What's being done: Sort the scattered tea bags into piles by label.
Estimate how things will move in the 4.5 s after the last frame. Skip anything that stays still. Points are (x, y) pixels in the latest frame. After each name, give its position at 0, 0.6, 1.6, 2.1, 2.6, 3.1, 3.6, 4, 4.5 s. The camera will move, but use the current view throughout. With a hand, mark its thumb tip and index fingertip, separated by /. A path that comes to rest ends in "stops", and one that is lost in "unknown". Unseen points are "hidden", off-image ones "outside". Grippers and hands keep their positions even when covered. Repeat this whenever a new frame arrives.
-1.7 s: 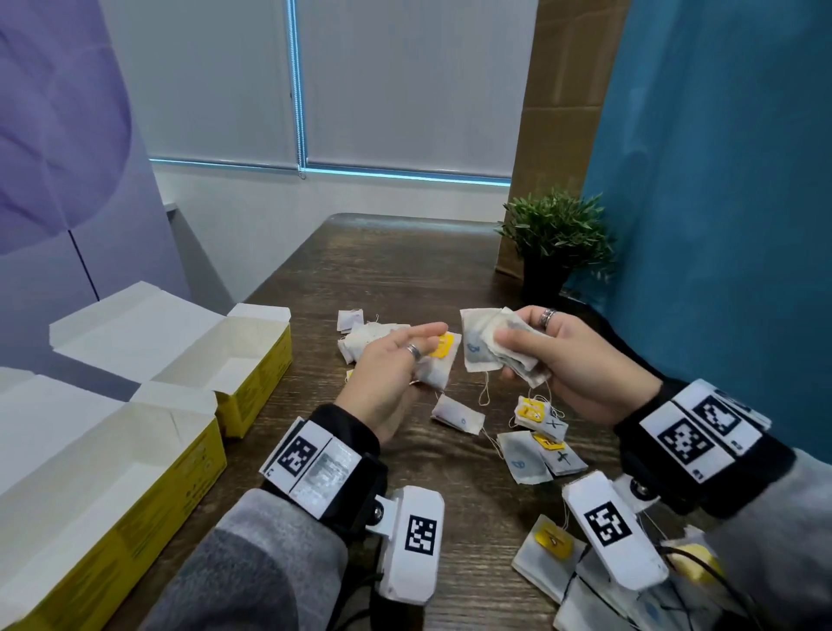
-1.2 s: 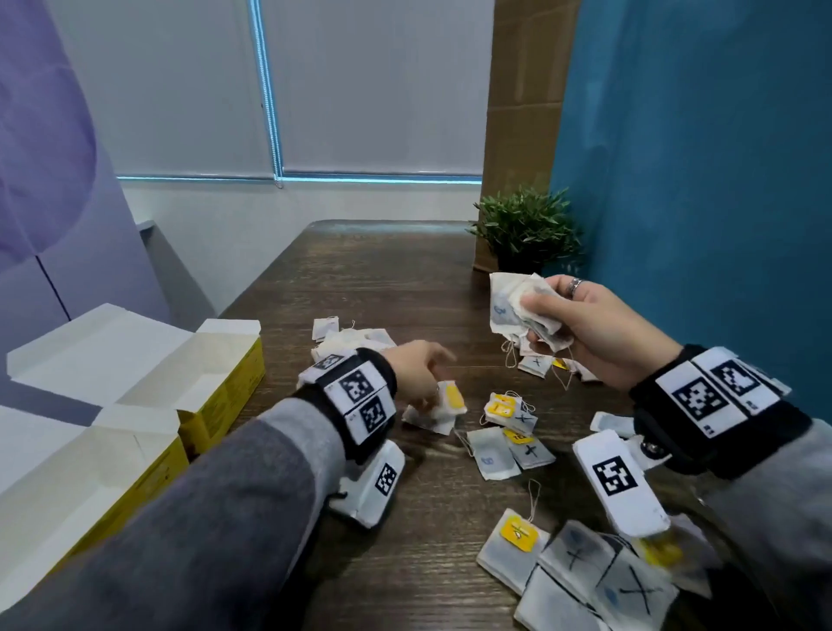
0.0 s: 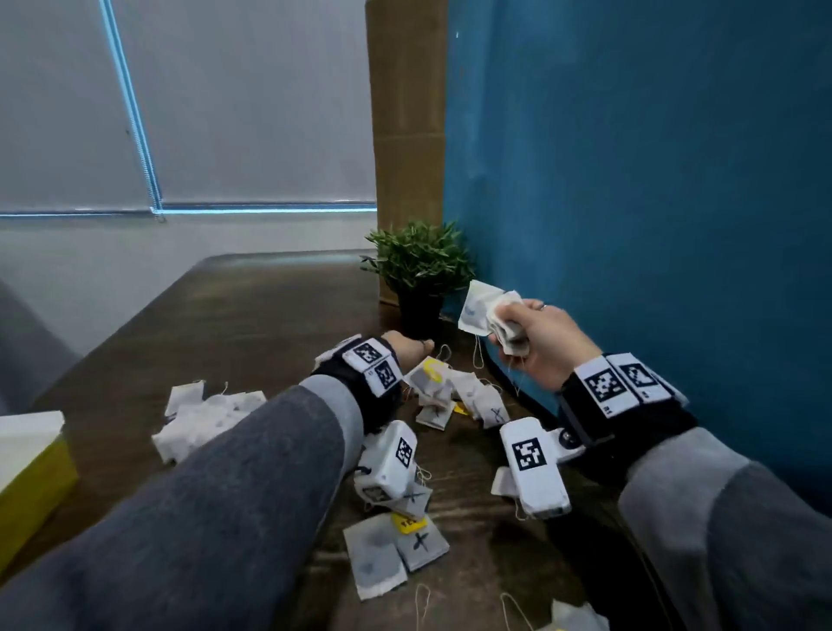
bunch of white tea bags: (491, 316) (475, 342) (339, 389) (222, 461) (191, 459) stops
tea bag with yellow tag: (428, 376) (440, 402) hidden hidden hidden hidden hidden hidden hidden
tea bag with X mark and yellow tag: (413, 500) (413, 500) (413, 500) (396, 489) (420, 463) (446, 528) (448, 478) (342, 390) (294, 413)
tea bag with blue mark: (374, 556) (374, 556) (374, 556) (374, 556) (378, 556) (334, 593) (318, 514) (245, 430) (235, 419)
left hand: (431, 332)/(421, 357) (451, 334)/(454, 335) (347, 346)/(345, 341) (226, 443)/(229, 407) (374, 559)/(379, 514) (355, 556)/(354, 512) (314, 505)/(320, 484) (241, 430)/(266, 405) (241, 404)/(261, 379)
right hand: (497, 313)/(505, 308) (480, 330)/(474, 330) (358, 374)/(376, 359) (379, 499)/(385, 472) (436, 437)/(422, 444) (418, 516)/(437, 491) (444, 503)/(436, 455) (358, 398)/(344, 397) (284, 429)/(307, 411)

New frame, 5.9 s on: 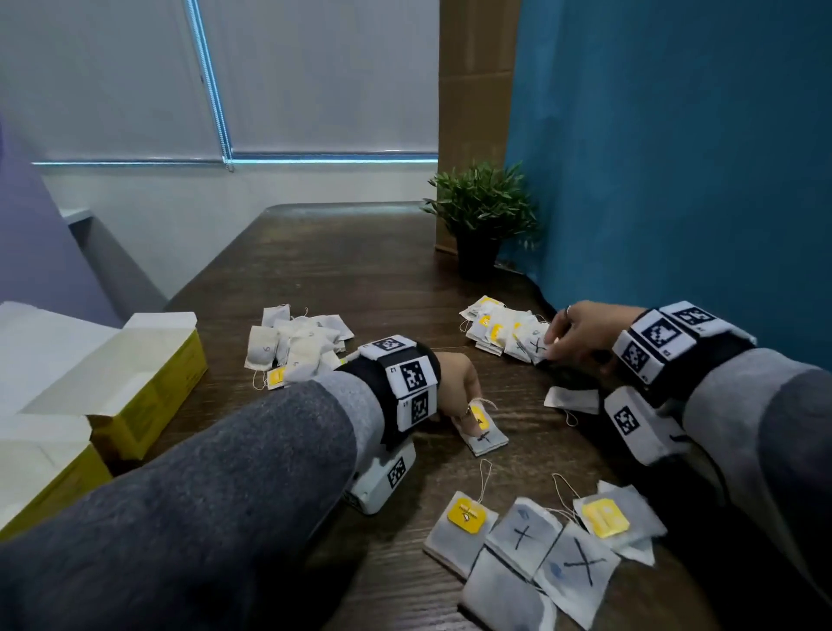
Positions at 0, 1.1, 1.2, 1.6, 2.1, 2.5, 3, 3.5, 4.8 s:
tea bag with crossed yellow tag: (460, 532) (460, 533) (462, 532) (456, 479) (321, 336) (366, 364) (274, 350) (228, 340) (436, 585)
tea bag with small X mark: (524, 535) (524, 532) (524, 533) (512, 441) (510, 465) (508, 466) (508, 466) (508, 466) (559, 483)
tea bag with blue dot: (507, 596) (507, 596) (507, 596) (507, 596) (507, 596) (507, 596) (507, 596) hidden (494, 563)
plain white tea bag: (572, 399) (524, 456) (526, 474) (535, 406) (517, 417) (463, 343) (368, 332) (310, 343) (310, 343)
left hand: (483, 431)/(478, 410) (467, 517)/(451, 484) (472, 528)/(450, 484) (459, 462)/(465, 441) (337, 279)/(354, 316) (375, 344)/(374, 331) (291, 323)/(291, 326) (239, 316)/(246, 299) (488, 604)/(482, 539)
right hand: (544, 357)/(551, 347) (523, 526)/(493, 492) (532, 547)/(507, 509) (511, 463)/(498, 429) (482, 450)/(494, 428) (466, 336)/(460, 319) (374, 328)/(380, 312) (320, 311)/(320, 314) (552, 504)/(543, 477)

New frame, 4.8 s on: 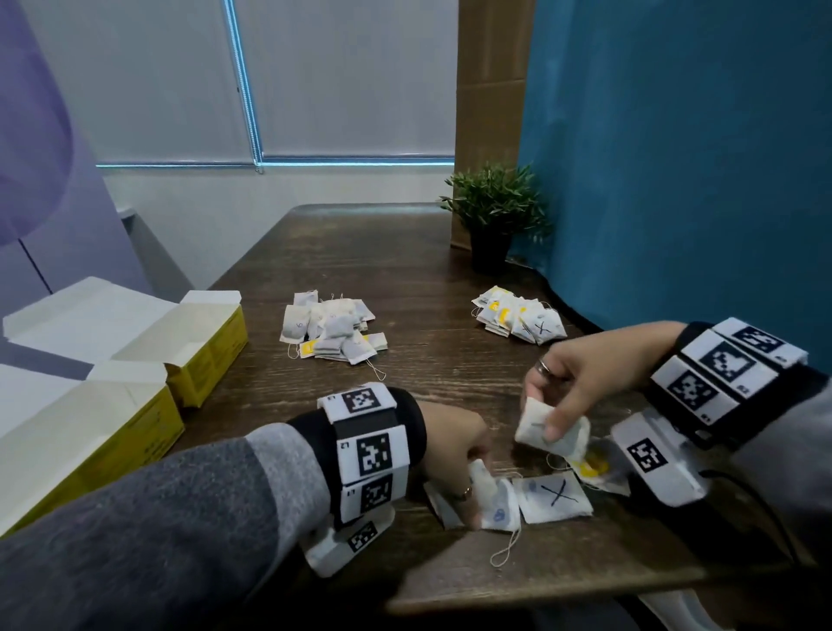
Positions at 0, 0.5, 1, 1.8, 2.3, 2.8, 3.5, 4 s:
tea bag with crossed yellow tag: (445, 505) (416, 424) (430, 395) (397, 311) (399, 301) (378, 323) (249, 269) (334, 276)
tea bag with small X mark: (551, 429) (539, 472) (608, 470) (451, 317) (465, 310) (460, 302) (362, 304) (457, 268)
tea bag with large X mark: (553, 496) (541, 482) (608, 476) (451, 324) (464, 317) (462, 307) (362, 308) (457, 271)
tea bag with blue dot: (495, 501) (453, 399) (459, 365) (413, 306) (417, 296) (413, 305) (279, 254) (363, 269)
tea bag with yellow tag: (598, 467) (598, 467) (599, 470) (464, 352) (472, 331) (465, 318) hidden hidden
left hand: (487, 519)/(485, 476) (457, 420)/(452, 399) (468, 387)/(458, 379) (446, 320)/(444, 317) (441, 313)/(432, 290) (401, 295)/(409, 293) (269, 255)/(271, 250) (341, 284)/(359, 270)
right hand: (543, 441)/(538, 425) (543, 482)/(509, 456) (607, 484)/(586, 457) (463, 351)/(467, 345) (460, 311)/(463, 296) (447, 302)/(459, 292) (351, 307)/(371, 298) (450, 265)/(468, 257)

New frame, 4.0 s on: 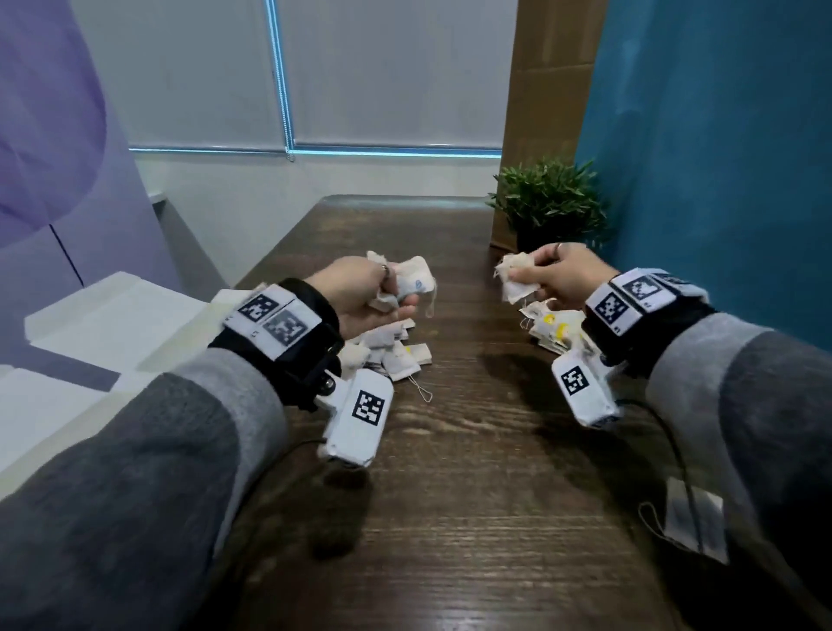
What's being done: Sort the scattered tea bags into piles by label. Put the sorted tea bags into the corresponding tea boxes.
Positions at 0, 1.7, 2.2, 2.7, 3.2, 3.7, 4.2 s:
yellow Lipton box labelled Black Tea: (189, 338) (189, 338) (234, 309) (266, 288) hidden hidden (635, 319)
tea bag with crossed yellow tag: (382, 284) (395, 349) hidden hidden hidden hidden hidden
tea bag with small X mark: (516, 277) (585, 346) hidden hidden hidden hidden hidden
tea bag with large X mark: (517, 281) (583, 352) hidden hidden hidden hidden hidden
tea bag with blue dot: (413, 276) (398, 351) hidden hidden hidden hidden hidden
left hand: (390, 293)/(409, 278) (415, 357)/(409, 342) unknown
right hand: (509, 274)/(532, 266) (584, 336)/(585, 332) (430, 315)/(440, 280) (370, 286)/(386, 268) (538, 229)/(514, 227) (622, 260)/(570, 265) (600, 324)/(619, 323)

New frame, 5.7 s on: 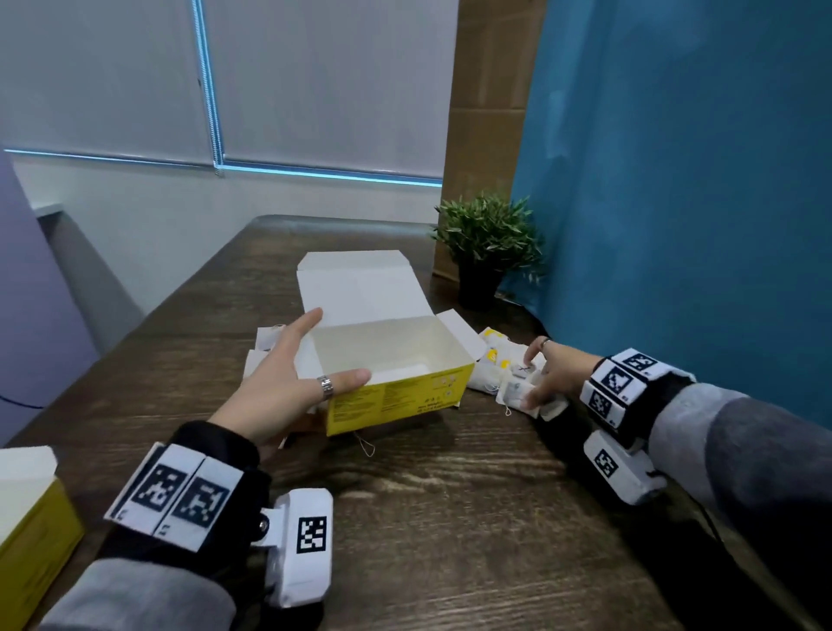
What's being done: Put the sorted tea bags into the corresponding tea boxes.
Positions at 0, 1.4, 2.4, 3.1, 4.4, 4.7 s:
yellow Lipton box labelled Black Tea: (390, 373) (426, 395) (406, 378) (427, 387) (431, 475) (434, 481)
small handful of tea bags: (523, 390) (410, 385) (414, 382) (410, 376) (400, 463) (400, 463)
bunch of tea bags with yellow tags: (494, 364) (494, 364) (494, 364) (494, 364) (533, 352) (400, 414)
left hand: (372, 372)/(326, 302) (400, 392)/(362, 307) (401, 397)/(354, 287) (395, 393)/(358, 304) (394, 485)/(368, 363) (396, 487)/(368, 370)
right hand: (522, 406)/(528, 365) (401, 342)/(388, 334) (389, 350)/(404, 345) (419, 356)/(407, 350) (526, 363)/(527, 332) (399, 422)/(394, 391)

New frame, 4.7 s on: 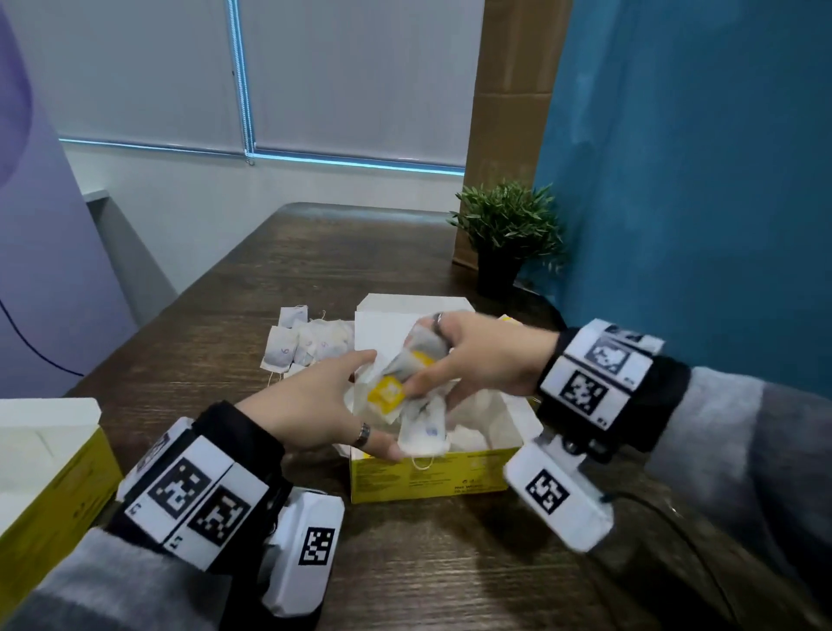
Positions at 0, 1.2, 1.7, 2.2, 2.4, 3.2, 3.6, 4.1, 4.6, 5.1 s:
yellow Lipton box labelled Black Tea: (435, 449) (431, 443) (431, 437) (424, 431) stops
bunch of tea bags with yellow tags: (408, 388) (389, 417) (386, 423) stops
handful of tea bags with yellow tags: (504, 340) (504, 340) (513, 349) (512, 360) (525, 347) (448, 386) (451, 408) (440, 410) (432, 373) (443, 411)
left hand: (401, 454)/(380, 347) (394, 451)/(374, 350) (392, 454)/(374, 350) (384, 452)/(366, 346) (388, 459)/(367, 349) (382, 450)/(362, 347) stops
right hand: (407, 395)/(403, 366) (387, 399)/(394, 394) (506, 331)/(511, 321) (514, 376)/(511, 353) (517, 357)/(524, 332) (439, 389)/(443, 365) (448, 416)/(429, 398) (445, 418)/(423, 395) (422, 353)/(431, 353) (504, 269)/(508, 273)

